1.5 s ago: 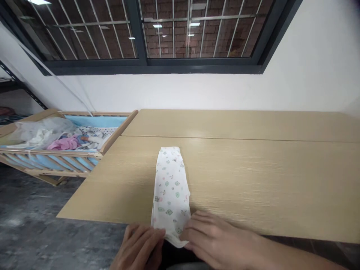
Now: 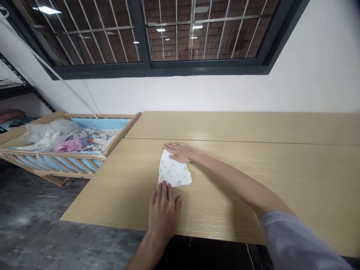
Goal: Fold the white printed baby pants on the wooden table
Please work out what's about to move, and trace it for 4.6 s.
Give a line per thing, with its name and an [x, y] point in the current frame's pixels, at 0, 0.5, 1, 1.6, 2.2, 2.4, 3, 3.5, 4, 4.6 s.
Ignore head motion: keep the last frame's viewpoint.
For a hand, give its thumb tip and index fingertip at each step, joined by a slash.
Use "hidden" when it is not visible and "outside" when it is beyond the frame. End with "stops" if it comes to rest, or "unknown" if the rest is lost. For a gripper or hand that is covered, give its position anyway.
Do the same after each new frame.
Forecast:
white printed baby pants: [174, 170] [174, 170] [175, 168] [174, 162] [176, 162] [176, 162] [175, 155] [184, 169] stops
left hand: [177, 197]/[171, 185] [164, 191]/[169, 187] [162, 187]/[164, 190] [163, 154]/[162, 156] [178, 173]/[169, 157] [174, 177]/[168, 158] [165, 159]/[167, 156] [179, 174]/[174, 166] [191, 185]/[182, 170] [197, 196]/[189, 177]
right hand: [169, 157]/[164, 148] [174, 168]/[172, 161] [186, 182]/[186, 183] [181, 149]/[181, 148] [179, 169]/[176, 155] [186, 170]/[183, 154] [184, 156]/[181, 147] [181, 158]/[183, 149] [183, 157]/[180, 149] [184, 167]/[174, 158]

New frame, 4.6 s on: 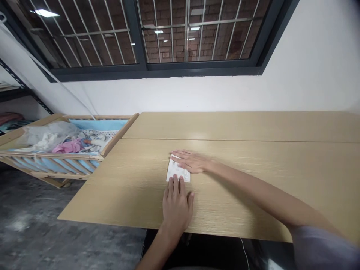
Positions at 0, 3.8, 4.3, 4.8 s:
white printed baby pants: [178, 170] outside outside [140, 231]
right hand: [179, 165]/[169, 157] outside outside [183, 188]/[176, 183]

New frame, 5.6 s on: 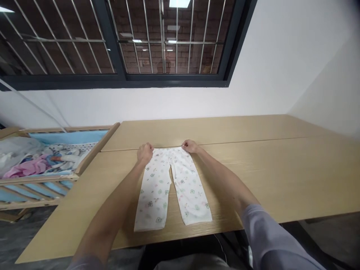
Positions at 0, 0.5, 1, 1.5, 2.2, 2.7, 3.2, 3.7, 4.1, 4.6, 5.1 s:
white printed baby pants: [170, 176] [171, 178] [164, 184] [154, 191] [155, 189] [155, 189] [161, 197] [159, 171] stops
left hand: [154, 148]/[152, 146] [221, 220]/[206, 216] [179, 210]/[177, 231] [135, 231]/[137, 243] [161, 245]/[160, 220] [146, 237]/[150, 221] [139, 251]/[154, 240] [152, 154]/[154, 153] [158, 172]/[155, 170] [162, 198]/[157, 187] [154, 195]/[157, 188]
right hand: [183, 148]/[183, 148] [182, 148]/[185, 149] [170, 142]/[172, 142] unknown

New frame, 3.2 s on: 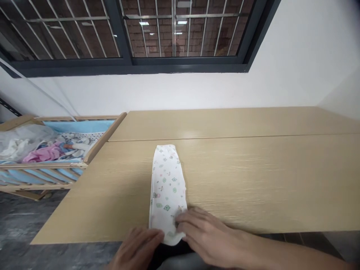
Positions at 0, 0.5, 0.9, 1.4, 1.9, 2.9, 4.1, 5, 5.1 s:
white printed baby pants: [168, 191] [166, 163] [167, 163] [167, 163] [167, 163] [172, 160] [172, 159] [174, 163] [174, 164]
left hand: [145, 246]/[161, 237] [158, 146]/[160, 144] [165, 165]/[162, 162] [169, 191]/[163, 180] [161, 188]/[164, 181] [158, 153]/[161, 156] [169, 173]/[167, 160] [166, 166]/[162, 161] [165, 166]/[162, 163]
right hand: [186, 237]/[175, 234] [173, 146]/[172, 144] [168, 150]/[165, 145] [158, 170]/[151, 161] [164, 156]/[159, 147] [182, 150]/[182, 147] [184, 171]/[177, 155] [170, 152]/[171, 145] [170, 151]/[170, 147]

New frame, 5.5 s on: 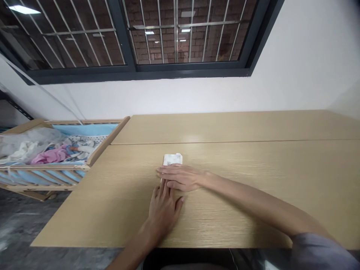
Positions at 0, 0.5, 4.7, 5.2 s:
white printed baby pants: [173, 162] [173, 162] [128, 254] [183, 200]
right hand: [167, 186]/[156, 176] [174, 162]/[166, 155] [178, 227]/[172, 213] [218, 162]/[210, 157]

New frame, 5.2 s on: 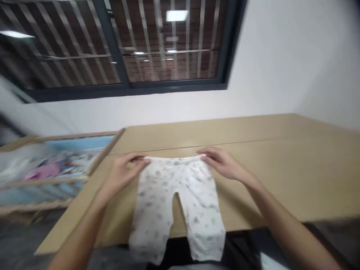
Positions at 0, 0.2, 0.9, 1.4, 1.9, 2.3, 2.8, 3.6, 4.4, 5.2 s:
white printed baby pants: [177, 191] [172, 191] [177, 177] [176, 172] [177, 177] [168, 184] [162, 191] [159, 186] [159, 186] [165, 189]
left hand: [149, 159]/[145, 158] [151, 159]/[149, 159] [161, 151]/[158, 149] [197, 176]/[190, 176] [220, 216]/[215, 217] [179, 209]/[177, 226] [144, 226]/[145, 240] [161, 243]/[162, 222] [150, 233]/[153, 219] [144, 229]/[155, 220]
right hand: [201, 157]/[196, 155] [197, 158]/[195, 157] [190, 148]/[187, 148] [189, 146]/[190, 147] [186, 150]/[190, 149] [178, 145]/[178, 141] [157, 153]/[157, 149] [151, 203]/[142, 191] [158, 169]/[154, 161] [177, 222]/[174, 220]

